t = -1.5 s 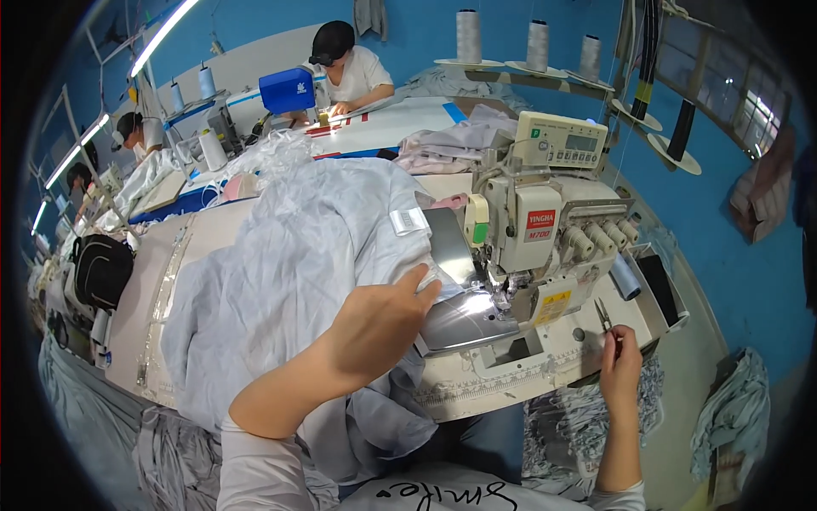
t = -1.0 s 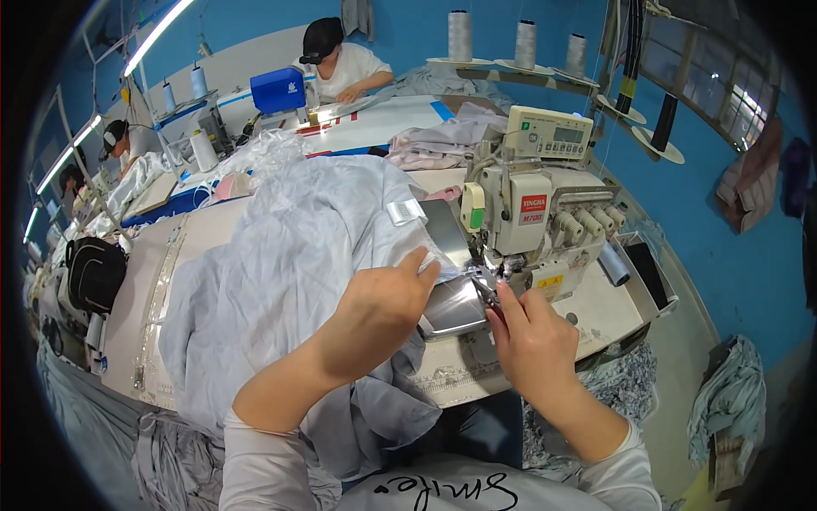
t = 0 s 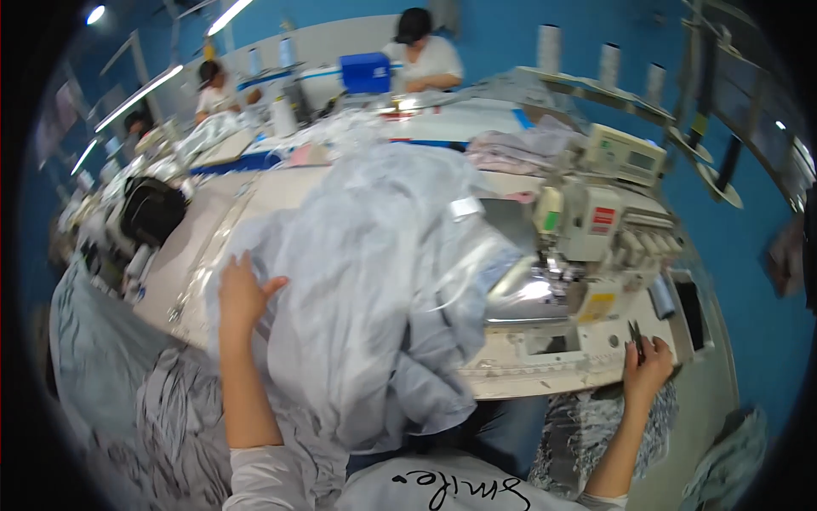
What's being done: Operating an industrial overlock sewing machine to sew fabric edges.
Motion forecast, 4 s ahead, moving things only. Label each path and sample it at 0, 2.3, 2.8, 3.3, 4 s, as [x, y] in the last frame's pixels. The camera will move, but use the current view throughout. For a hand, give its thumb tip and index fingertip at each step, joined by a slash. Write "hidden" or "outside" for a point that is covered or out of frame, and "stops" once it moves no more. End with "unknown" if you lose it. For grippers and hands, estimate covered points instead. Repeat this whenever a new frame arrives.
pale gray fabric with ties: hidden [307, 463] [305, 466] [279, 466] [186, 458]
left hand: [289, 281]/[256, 253] [279, 477]/[285, 479] [267, 470]/[279, 473] [258, 462]/[263, 463] [157, 434]/[165, 431]
right hand: [632, 350]/[647, 337] [358, 386]/[354, 384] [345, 368]/[333, 355] [340, 373]/[327, 363] [251, 409]/[248, 415]

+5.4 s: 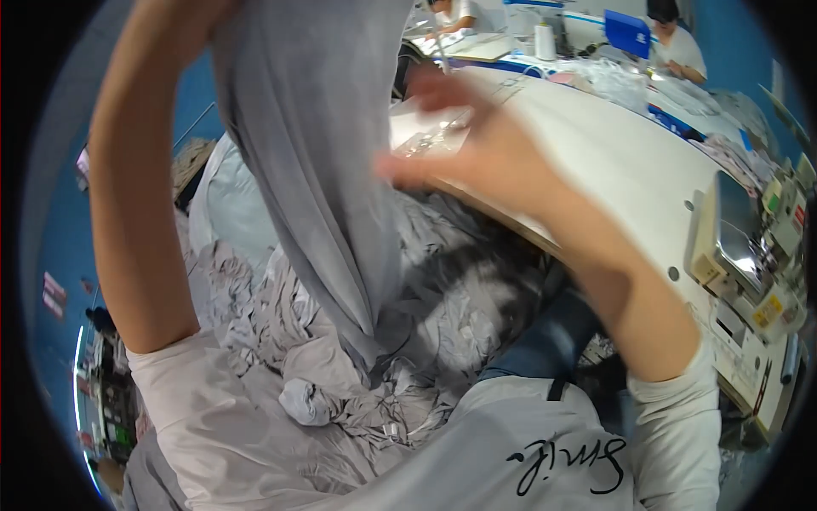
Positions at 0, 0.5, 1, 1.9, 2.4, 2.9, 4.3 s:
pale gray fabric with ties: [325, 166] [261, 235] [542, 290] [474, 316] [458, 202] [536, 189] [588, 353]
left hand: outside [151, 16]/[167, 9] [164, 36]/[176, 32] [513, 280]/[518, 233] [386, 13]/[393, 2] outside [679, 266]/[683, 256]
right hand: [404, 151]/[435, 79] [345, 258]/[330, 252] [748, 255]/[745, 222] [569, 240]/[586, 227] [466, 292]/[470, 269] [703, 229]/[696, 219] [627, 370]/[627, 362]

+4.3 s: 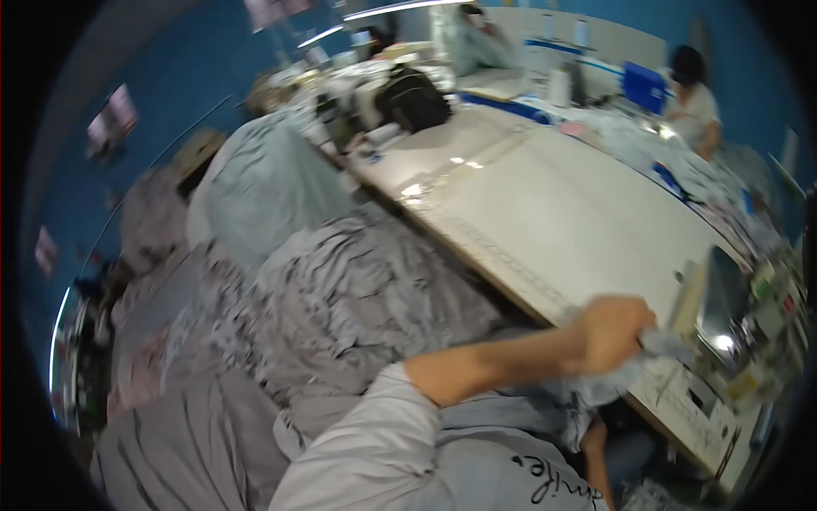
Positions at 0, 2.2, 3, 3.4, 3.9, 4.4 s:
pale gray fabric with ties: [549, 402] [619, 304] [663, 341] [667, 340] [667, 347] [665, 349]
left hand: [641, 343]/[648, 333] [562, 123]/[554, 95] [707, 340]/[704, 337] [707, 343]/[714, 330] [702, 347]/[712, 348] [706, 336]/[718, 337]
right hand: [589, 419]/[589, 411] [718, 366]/[719, 359] [722, 434]/[728, 434] [735, 424]/[745, 418] [708, 370]/[715, 369] [724, 356]/[724, 365]

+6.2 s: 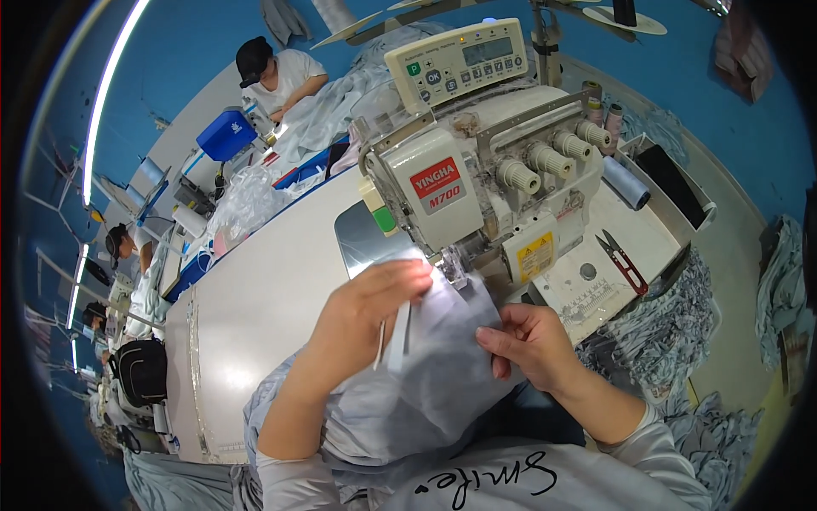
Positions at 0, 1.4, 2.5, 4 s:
pale gray fabric with ties: [402, 383] [368, 365] [372, 354] [335, 324]
left hand: [406, 308]/[427, 283] [218, 365]/[221, 368] [352, 406]/[332, 386] [154, 206]/[152, 189]

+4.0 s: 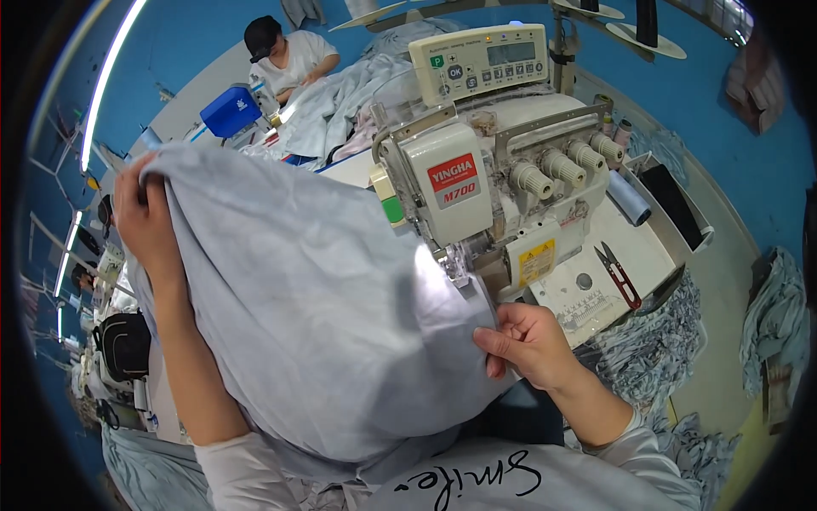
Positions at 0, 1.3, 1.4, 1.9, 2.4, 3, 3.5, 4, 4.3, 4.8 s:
pale gray fabric with ties: [332, 313] [350, 330] [339, 336] [337, 331] [320, 288] [334, 278] [348, 338] [332, 300] [317, 287] [364, 310]
left hand: [152, 175]/[152, 157] [262, 324]/[255, 296] [321, 388]/[306, 362] [173, 274]/[173, 265] [128, 121]/[125, 116] [155, 146]/[150, 148] [235, 285]/[230, 283] [174, 162]/[167, 163] [159, 95]/[154, 94] [309, 303]/[277, 272]

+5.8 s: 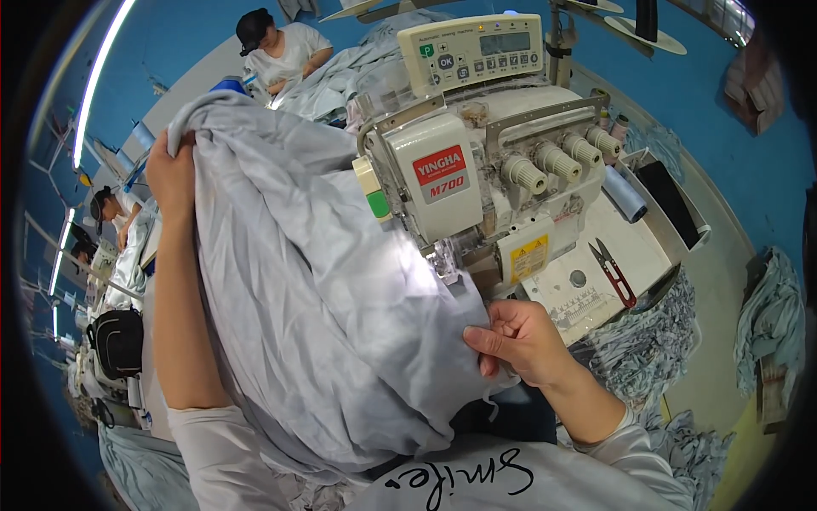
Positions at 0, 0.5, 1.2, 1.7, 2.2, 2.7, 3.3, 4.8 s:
pale gray fabric with ties: [325, 287] [302, 275] [293, 285] [304, 282] [310, 288] [303, 283] [283, 268] [282, 317]
left hand: [188, 133]/[181, 126] [155, 112]/[148, 112] [423, 344]/[444, 298] [439, 338]/[464, 310] [430, 359]/[447, 332] [420, 354]/[444, 325] [394, 304]/[413, 268] [418, 359]/[436, 317]
right hand: [469, 330]/[492, 346] [469, 332]/[489, 344] [494, 370]/[502, 353] [472, 332]/[472, 335] [472, 356]/[481, 361] [478, 338]/[470, 323] [434, 376]/[437, 357] [476, 386]/[476, 361]

